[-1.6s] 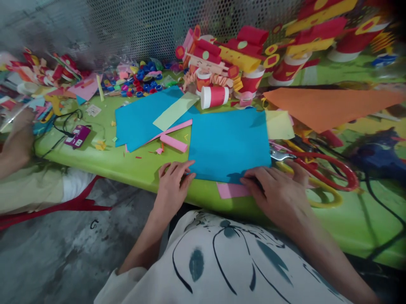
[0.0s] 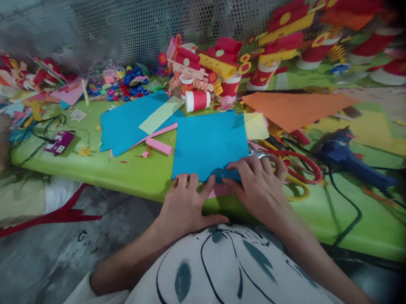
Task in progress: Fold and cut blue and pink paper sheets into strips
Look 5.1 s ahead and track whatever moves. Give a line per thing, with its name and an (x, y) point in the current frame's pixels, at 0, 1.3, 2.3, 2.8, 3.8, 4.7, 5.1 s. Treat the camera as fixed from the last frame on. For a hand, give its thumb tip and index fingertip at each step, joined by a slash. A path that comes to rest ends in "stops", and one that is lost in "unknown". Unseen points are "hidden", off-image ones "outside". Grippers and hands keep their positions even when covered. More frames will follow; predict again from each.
blue paper sheet: (211, 146) (211, 148) (211, 148) (212, 148) (214, 149) (217, 156) (215, 154)
left hand: (227, 218)/(213, 176) (219, 219)/(225, 177) (220, 221)/(224, 176) (213, 212)/(192, 171) (185, 187)/(189, 169) (184, 189)/(192, 189) (182, 185)/(186, 187)
right hand: (227, 174)/(231, 169) (247, 177)/(247, 181) unknown

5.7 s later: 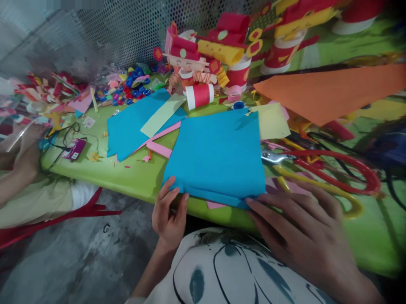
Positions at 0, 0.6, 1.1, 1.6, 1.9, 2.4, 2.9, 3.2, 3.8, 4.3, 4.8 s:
blue paper sheet: (218, 158) (217, 158) (220, 155) (223, 152) (225, 154) (230, 154) (227, 152) (223, 152) (218, 153) (210, 156) (191, 151)
left hand: (184, 196)/(179, 189) (185, 196)/(175, 183) (191, 192)/(192, 179) (218, 193)/(223, 193) (207, 193)/(215, 193) (209, 194)/(217, 195) (212, 194)/(217, 194) (217, 193)/(222, 187) (221, 199)/(234, 196) (226, 215)/(225, 194) (201, 175)/(202, 170)
right hand: (253, 208)/(247, 202) (253, 209)/(247, 200) (256, 207)/(253, 205) (268, 204)/(285, 182) (271, 204)/(281, 187) (271, 207)/(279, 194) (265, 207)/(270, 192) (263, 201)/(260, 196) (259, 195)/(253, 193) (277, 212)/(274, 213) outside

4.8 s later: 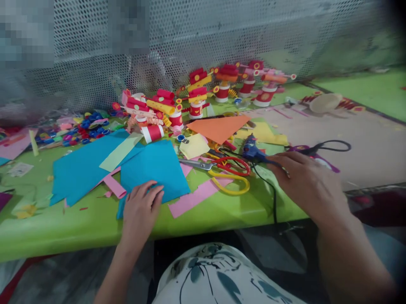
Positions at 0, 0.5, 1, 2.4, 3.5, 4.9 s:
blue paper sheet: (152, 173) (147, 174) (147, 174) (148, 176) hidden (168, 173)
yellow and black utility knife: hidden hidden hidden (208, 160) (226, 163) (232, 197)
left hand: (163, 192)/(164, 187) (157, 190)/(156, 188) (158, 190)/(158, 190) (159, 203)/(160, 200) unknown
right hand: (266, 163)/(262, 161) (212, 152)/(214, 152) (208, 149)/(212, 143) (204, 160)/(210, 159) (222, 165)/(222, 160) (236, 205)/(231, 196)

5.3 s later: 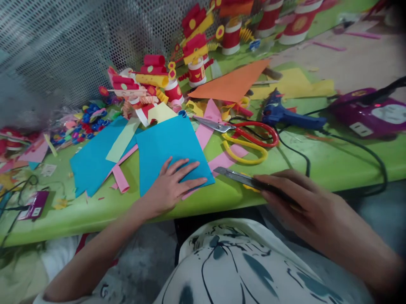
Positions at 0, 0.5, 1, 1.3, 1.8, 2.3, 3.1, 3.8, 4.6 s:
blue paper sheet: (173, 154) (172, 153) (172, 155) (173, 154) (173, 153) (174, 154) (173, 155) (178, 161) (172, 158)
yellow and black utility knife: (252, 182) (251, 187) (249, 189) (251, 192) (245, 189) (246, 191) (242, 199) (257, 196) (241, 198)
left hand: (190, 186)/(204, 178) (190, 183)/(200, 176) (191, 183)/(199, 177) (192, 187)/(206, 181) (190, 187)/(206, 181) (193, 188)/(207, 183) (193, 188)/(207, 181) (198, 183)/(212, 175) (183, 193)/(199, 186)
right hand: (263, 195)/(251, 179) (264, 200)/(251, 180) (260, 201)/(247, 183) (262, 204)/(248, 186) (260, 198)/(242, 184) (260, 199)/(241, 186) (253, 208)/(237, 192) (270, 207)/(253, 190) (254, 210)/(240, 192)

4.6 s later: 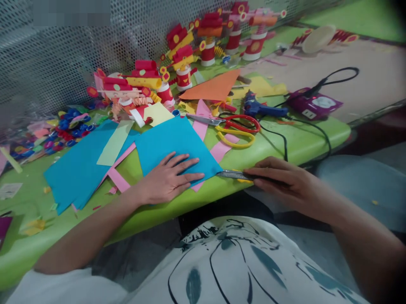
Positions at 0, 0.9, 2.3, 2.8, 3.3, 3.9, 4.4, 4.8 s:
blue paper sheet: (174, 153) (173, 154) (174, 154) (168, 160) (172, 158) stops
yellow and black utility knife: (244, 177) (242, 184) (218, 193) (216, 193) (213, 192) (207, 194) (200, 198) (193, 201)
left hand: (190, 184)/(203, 176) (192, 186)/(206, 176) (192, 184)/(205, 174) (175, 174)/(188, 165) (165, 198)/(182, 175) (167, 200)/(184, 172) (166, 198)/(184, 171) (166, 198)/(184, 169)
right hand: (257, 183)/(242, 172) (254, 191)/(240, 178) (226, 201)/(215, 189) (224, 201)/(214, 189) (221, 202)/(211, 189) (215, 203)/(204, 191) (207, 205)/(195, 194) (202, 207)/(190, 195)

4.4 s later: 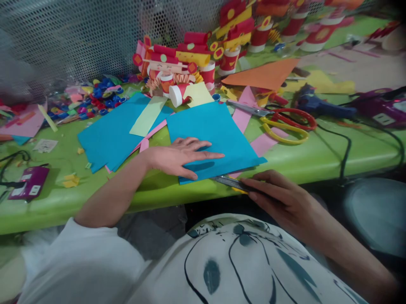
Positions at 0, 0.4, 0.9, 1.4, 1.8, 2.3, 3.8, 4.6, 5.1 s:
yellow and black utility knife: (242, 187) (233, 188) (231, 187) (231, 186) (229, 187) (227, 188) (214, 188) (221, 195) (300, 164)
left hand: (201, 181)/(221, 157) (201, 180)/(222, 155) (199, 175)/(218, 166) (197, 174)/(215, 171) (191, 175)/(214, 172) (179, 181)/(212, 172) (191, 176)/(213, 172) (193, 175)/(212, 172) (207, 186)/(203, 172)
right hand: (250, 195)/(236, 181) (243, 196)/(230, 182) (240, 195)/(228, 181) (242, 196)/(228, 179) (240, 197)/(226, 181) (236, 196)/(223, 183) (224, 196)/(211, 183) (235, 204)/(220, 190) (312, 175)/(299, 159)

